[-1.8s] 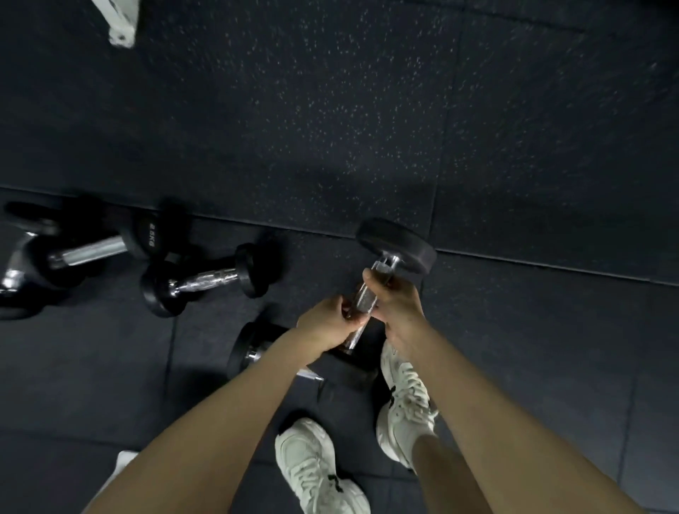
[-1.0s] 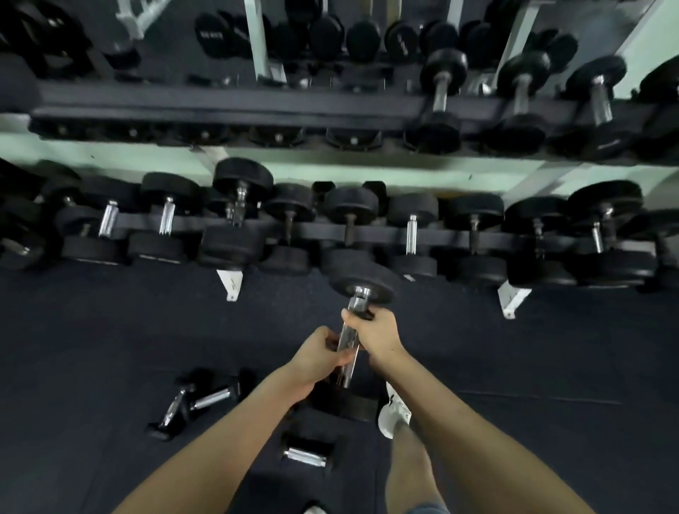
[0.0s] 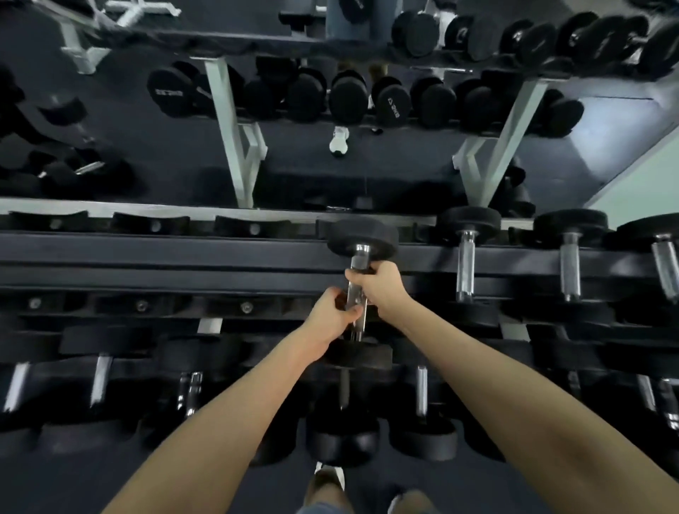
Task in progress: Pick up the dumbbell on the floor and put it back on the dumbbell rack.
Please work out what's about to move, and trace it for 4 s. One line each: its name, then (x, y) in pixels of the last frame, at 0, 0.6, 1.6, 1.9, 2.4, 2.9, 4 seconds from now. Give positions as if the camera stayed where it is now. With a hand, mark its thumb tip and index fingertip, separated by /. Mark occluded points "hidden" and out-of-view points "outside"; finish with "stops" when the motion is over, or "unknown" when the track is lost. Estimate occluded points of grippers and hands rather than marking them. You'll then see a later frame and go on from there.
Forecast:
larger black dumbbell with chrome handle: (359, 294) (352, 259) stops
left hand: (361, 304)/(352, 294) (355, 266)/(348, 263) (353, 263)/(339, 258) (332, 281)/(320, 275) outside outside outside
right hand: (346, 273)/(349, 270) (342, 242)/(346, 238) (348, 245)/(368, 234) (361, 275)/(383, 248) outside outside outside

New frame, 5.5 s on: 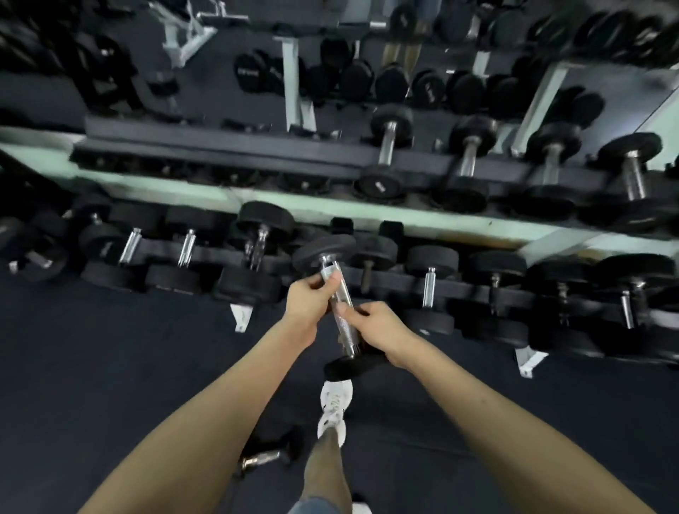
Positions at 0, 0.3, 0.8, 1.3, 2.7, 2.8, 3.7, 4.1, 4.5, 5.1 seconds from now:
small black dumbbell with straight chrome handle: (341, 307) (338, 202) (311, 145) stops
small black dumbbell with contoured chrome handle: (262, 459) (262, 459) (262, 459) (262, 459) (262, 459) (262, 459) (262, 459) (263, 453) (267, 456) (226, 429)
left hand: (340, 272)/(342, 282) (342, 172)/(344, 179) (318, 120)/(318, 130) (317, 123)/(316, 130) (250, 237)/(251, 246) (243, 282)/(245, 290) (219, 456)/(224, 463) (248, 450)/(256, 454) (251, 451)/(256, 449) (208, 413)/(212, 415)
right hand: (335, 304)/(339, 330) (332, 197)/(347, 226) (304, 132)/(303, 162) (306, 135)/(302, 156) (297, 236)/(300, 250) (292, 274)/(297, 290) (245, 449)/(252, 442) (257, 449)/(264, 435) (258, 459)/(270, 453) (210, 431)/(235, 437)

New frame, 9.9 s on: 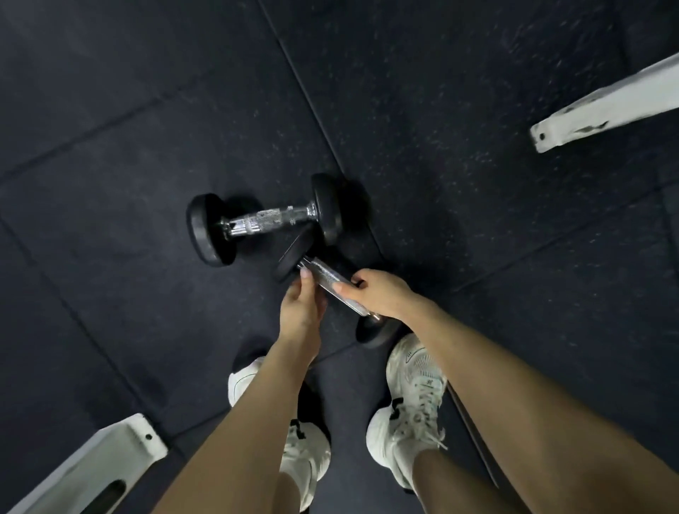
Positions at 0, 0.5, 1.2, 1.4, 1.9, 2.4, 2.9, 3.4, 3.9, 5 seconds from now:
small black dumbbell with straight chrome handle: (337, 286) (338, 321) hidden hidden hidden hidden hidden hidden hidden hidden
left hand: (307, 270)/(321, 277) (309, 284)/(324, 289) unknown
right hand: (331, 283)/(351, 283) (329, 313)/(358, 345) unknown

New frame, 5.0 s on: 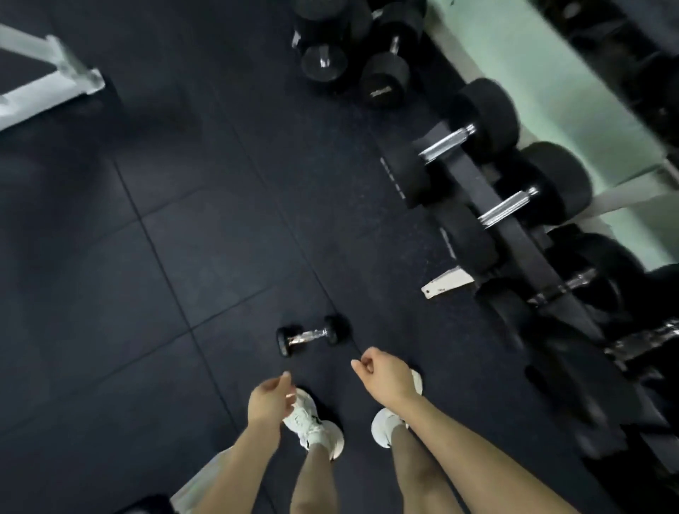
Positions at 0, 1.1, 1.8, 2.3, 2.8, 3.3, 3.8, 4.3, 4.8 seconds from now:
small black dumbbell with contoured chrome handle: (308, 336) (306, 335) (291, 302) (361, 144) outside outside outside outside outside
left hand: (289, 374)/(292, 381) (297, 334)/(303, 335) (286, 288)/(294, 295) (361, 117)/(369, 133) outside outside outside outside outside
right hand: (353, 358)/(363, 362) (304, 338)/(317, 335) (291, 307)/(318, 319) (354, 152)/(381, 195) outside/(509, 17) outside outside outside outside

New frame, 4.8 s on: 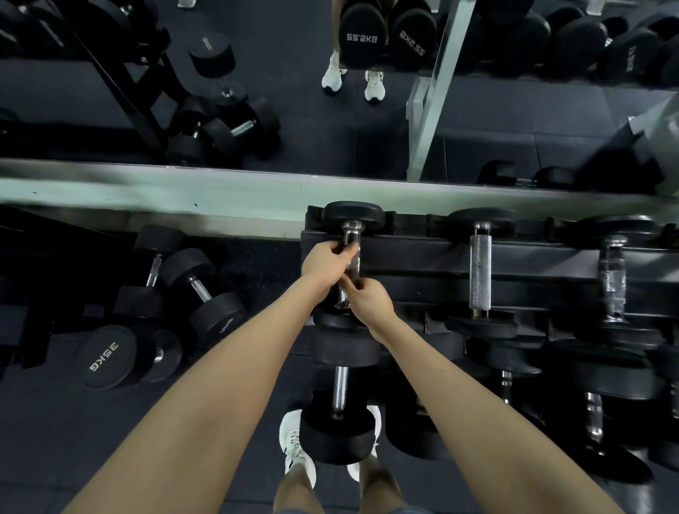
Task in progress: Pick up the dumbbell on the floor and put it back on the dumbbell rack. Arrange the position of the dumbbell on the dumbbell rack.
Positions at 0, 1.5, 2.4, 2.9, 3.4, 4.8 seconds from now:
small black dumbbell with contoured chrome handle: (349, 267) (465, 284) hidden hidden hidden hidden
left hand: (357, 242)/(353, 245) outside outside outside outside outside
right hand: (338, 270)/(348, 298) outside outside outside outside outside

